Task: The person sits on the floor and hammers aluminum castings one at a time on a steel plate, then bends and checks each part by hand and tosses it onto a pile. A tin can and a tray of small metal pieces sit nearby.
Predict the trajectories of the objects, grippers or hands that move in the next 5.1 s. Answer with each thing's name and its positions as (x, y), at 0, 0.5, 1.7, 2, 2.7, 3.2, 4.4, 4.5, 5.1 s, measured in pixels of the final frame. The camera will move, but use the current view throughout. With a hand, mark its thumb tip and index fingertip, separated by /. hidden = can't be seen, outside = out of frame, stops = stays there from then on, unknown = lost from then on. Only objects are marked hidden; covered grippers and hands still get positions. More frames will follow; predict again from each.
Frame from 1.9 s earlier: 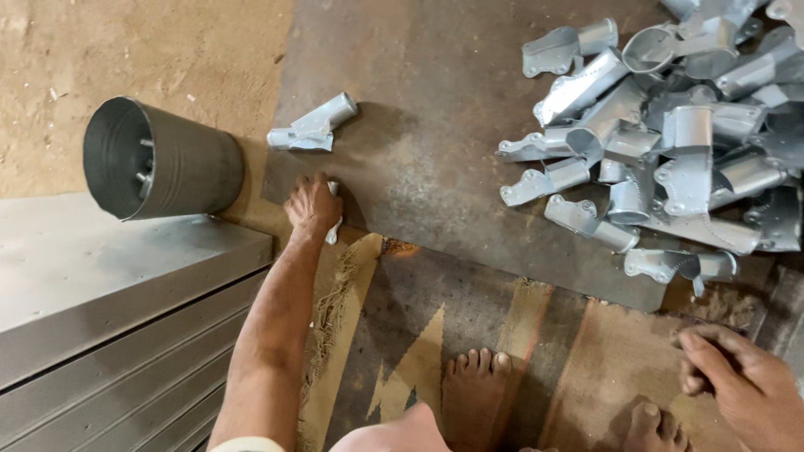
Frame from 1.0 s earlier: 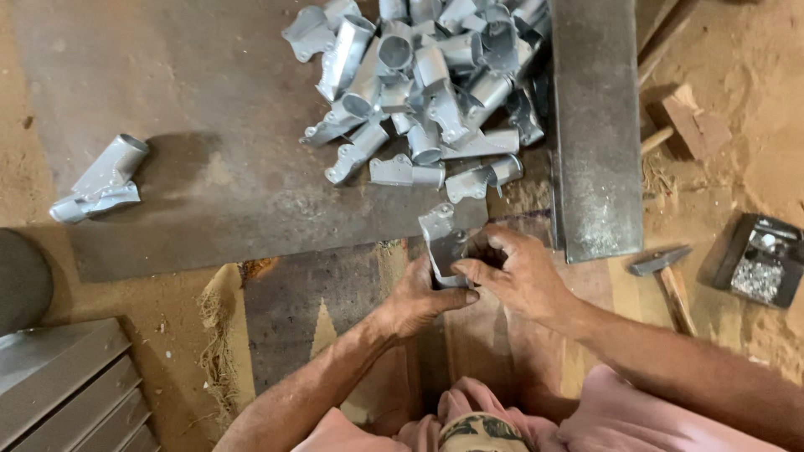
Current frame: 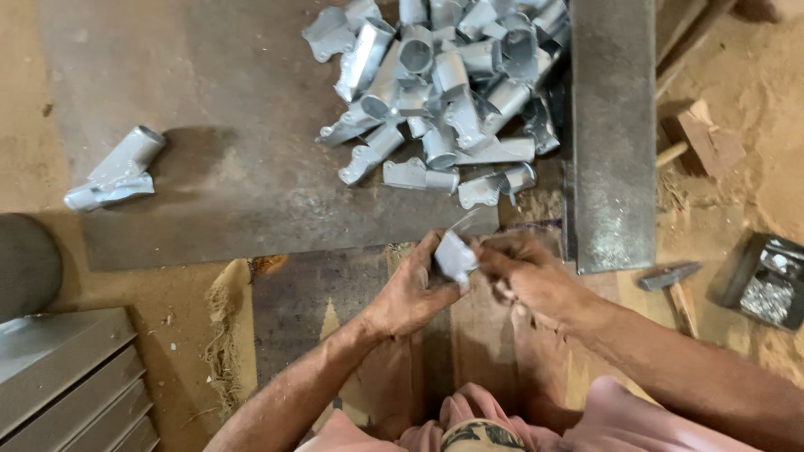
metal tube bracket: (128, 154) (118, 154) (420, 324) (437, 277) (481, 295) (445, 240) (476, 67) stops
metal tube bracket: (109, 192) (109, 192) (109, 192) (109, 192) (109, 192) (109, 192) (463, 219) (505, 173) outside
left hand: (466, 288)/(466, 244) (180, 158)/(133, 105) (445, 319)/(456, 287) (432, 284)/(456, 250) (450, 308)/(469, 250) (418, 282)/(419, 211) (414, 209)/(430, 199) (513, 228)/(510, 144) outside
right hand: (482, 255)/(479, 261) (536, 241)/(533, 248) (455, 329)/(447, 301) (460, 293)/(460, 272) (469, 296)/(467, 294) (500, 231)/(481, 234) (520, 248)/(476, 217) (568, 278)/(515, 207) outside

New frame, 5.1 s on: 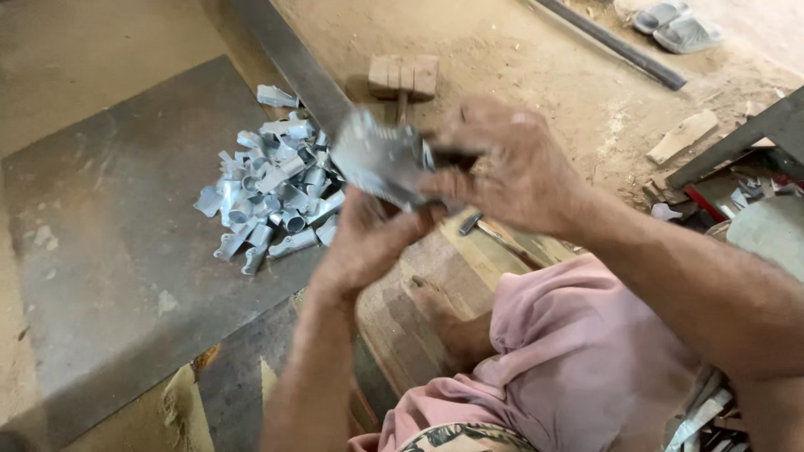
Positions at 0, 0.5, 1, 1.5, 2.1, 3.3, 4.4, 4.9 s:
metal tube bracket: (381, 161) (427, 228) (373, 217) (371, 255) (388, 257) (386, 245) (394, 249) (394, 249)
small hammer with wooden handle: (495, 237) (495, 237) (495, 237) (495, 237) (495, 237) (495, 237) (474, 235) (446, 240)
left hand: (440, 218)/(419, 153) (424, 256)/(410, 187) (421, 235)/(390, 181) (388, 254)/(375, 240) (400, 263)/(391, 248) (396, 255)/(388, 240) (402, 264)/(396, 248) (401, 264)/(396, 247)
right hand: (426, 190)/(429, 156) (430, 237)/(418, 202) (407, 208)/(400, 224) (516, 185)/(524, 184) (520, 194)/(522, 191) (406, 243)/(412, 240) (494, 258)/(502, 260) (462, 255)/(472, 251)

